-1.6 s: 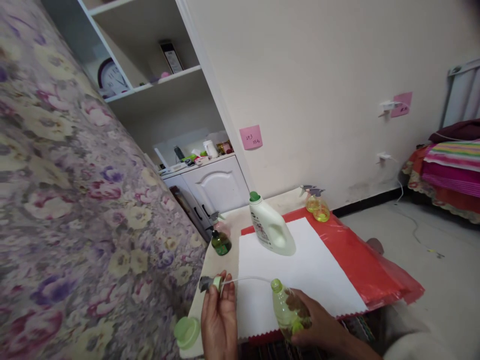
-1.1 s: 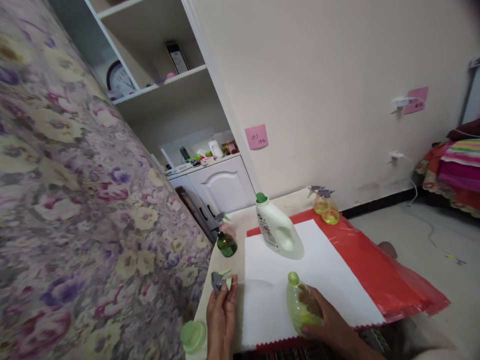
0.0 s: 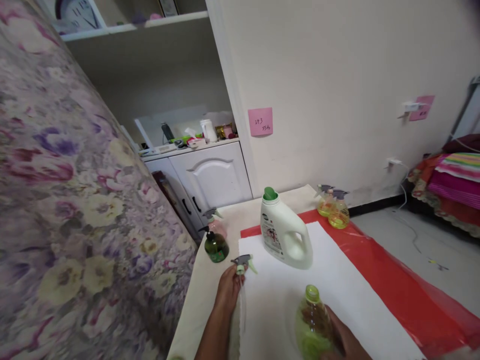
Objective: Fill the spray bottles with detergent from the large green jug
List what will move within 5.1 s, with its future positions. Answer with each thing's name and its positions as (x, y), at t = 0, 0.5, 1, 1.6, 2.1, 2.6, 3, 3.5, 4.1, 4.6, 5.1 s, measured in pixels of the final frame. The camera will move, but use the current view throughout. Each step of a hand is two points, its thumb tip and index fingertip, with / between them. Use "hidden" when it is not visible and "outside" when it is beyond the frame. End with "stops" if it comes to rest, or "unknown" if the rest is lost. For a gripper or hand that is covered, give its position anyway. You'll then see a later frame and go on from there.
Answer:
translucent yellow-green spray bottle body: (315, 326) (310, 325) (282, 289) (282, 290) (284, 291) (284, 290) (284, 289) (281, 289) stops
large pale green detergent jug: (283, 230) (283, 230) (283, 230) (283, 230) (283, 231) (283, 230) (314, 233) (352, 271) (351, 272) (355, 271) (355, 271)
left hand: (240, 265)/(241, 267) (240, 275)/(239, 272) (264, 286)/(263, 274) (288, 311)/(273, 272) (287, 316)/(272, 271) (289, 316)/(272, 272) (290, 314)/(273, 269) (287, 303)/(274, 267) (281, 273)/(282, 263) (286, 283)/(288, 268) (283, 280)/(287, 270)
right hand: (322, 358)/(306, 301) (317, 358)/(305, 301) (282, 308)/(286, 271) (309, 285)/(309, 265) (294, 237)/(295, 232) (291, 228)/(301, 238) (327, 235)/(340, 247) (373, 278)/(388, 293) (384, 276)/(393, 306) (386, 278)/(395, 308) (390, 278)/(398, 313)

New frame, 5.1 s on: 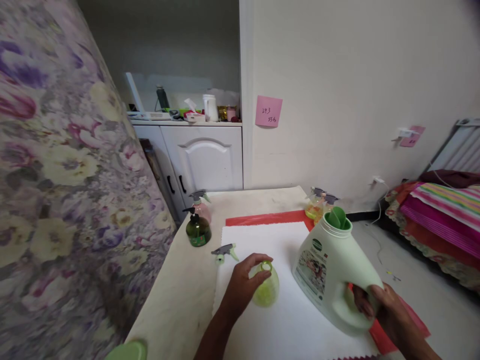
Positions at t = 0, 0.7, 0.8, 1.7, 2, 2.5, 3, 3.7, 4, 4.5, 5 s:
translucent yellow-green spray bottle body: (265, 285) (264, 292) stops
large pale green detergent jug: (337, 272) (338, 279) (342, 287) (352, 299) (349, 294) (350, 293) (351, 289) (354, 288) (353, 287) stops
right hand: (370, 282)/(370, 315) (361, 270)/(372, 294) (357, 276)/(368, 293) (343, 286)/(350, 284) (339, 283)/(347, 280) (339, 285)/(348, 280) (339, 282)/(351, 275) (339, 282)/(357, 275) (336, 281)/(358, 274) (338, 278)/(357, 272) (341, 281)/(359, 269)

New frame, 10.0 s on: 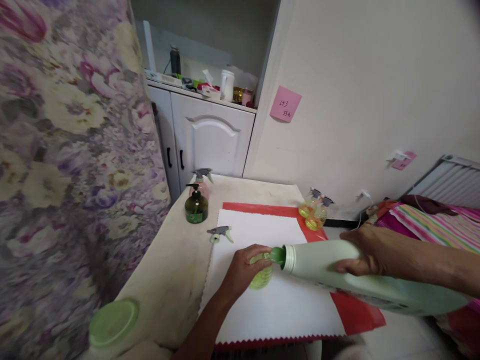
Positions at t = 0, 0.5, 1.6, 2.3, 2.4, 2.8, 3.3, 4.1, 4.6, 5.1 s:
translucent yellow-green spray bottle body: (259, 273) (260, 273) (260, 272) (260, 272) (260, 272) (260, 272) (259, 272) (260, 272) (262, 269) (263, 262)
large pale green detergent jug: (354, 273) (354, 273) (355, 272) (355, 273) (355, 273) (356, 272) (355, 273) (350, 291) (339, 262) (282, 208)
right hand: (339, 268)/(354, 261) (338, 268)/(354, 261) (335, 268)/(356, 261) (336, 267)/(358, 261) (335, 267)/(357, 261) (337, 268)/(358, 261) (337, 268)/(357, 261) (337, 277)/(346, 275) (347, 243)/(354, 255) (310, 203)/(301, 222)

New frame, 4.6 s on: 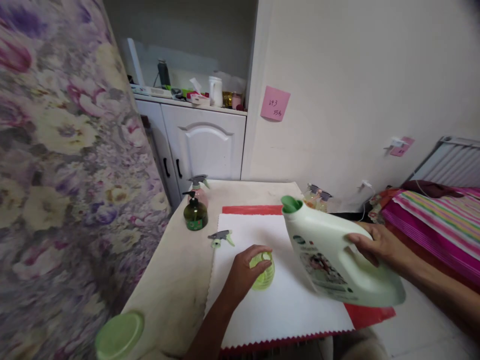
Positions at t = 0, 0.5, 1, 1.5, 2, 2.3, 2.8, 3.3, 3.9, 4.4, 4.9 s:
grey and green trigger spray head with tube: (221, 237) (221, 237) (221, 237) (221, 237) (221, 237) (221, 237) (216, 238) (223, 225) (232, 224) (219, 226) (218, 224)
large pale green detergent jug: (337, 257) (279, 209) (273, 210) stops
left hand: (268, 262)/(273, 253) (266, 268)/(270, 252) (266, 269)/(270, 251) (265, 267)/(267, 248) (219, 259)/(223, 259) (211, 260)/(213, 257) (212, 251)/(211, 258) (224, 246)/(222, 249) (238, 246)/(235, 246) (226, 244)/(222, 237) (221, 235)/(227, 230)
right hand: (343, 237)/(352, 248) (306, 200)/(299, 220) (299, 205)/(289, 217) (280, 286)/(281, 265) (259, 288)/(267, 256) (259, 288)/(268, 258) (259, 289)/(268, 257) (270, 285)/(275, 259) (274, 295)/(280, 265) (264, 286)/(272, 255) (258, 289)/(266, 254)

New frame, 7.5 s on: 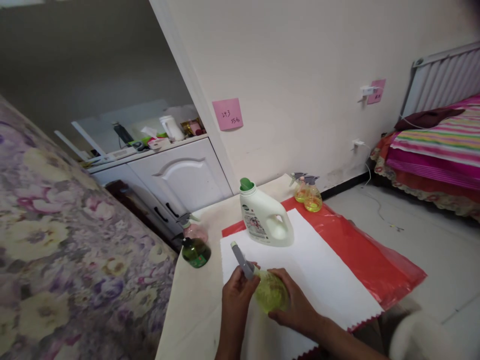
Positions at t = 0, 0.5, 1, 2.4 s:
translucent yellow-green spray bottle body: (271, 291) (271, 292) (272, 297) (280, 287)
right hand: (271, 316)/(270, 274) (270, 314)/(269, 273) (281, 311)/(269, 278) (283, 263)/(268, 299)

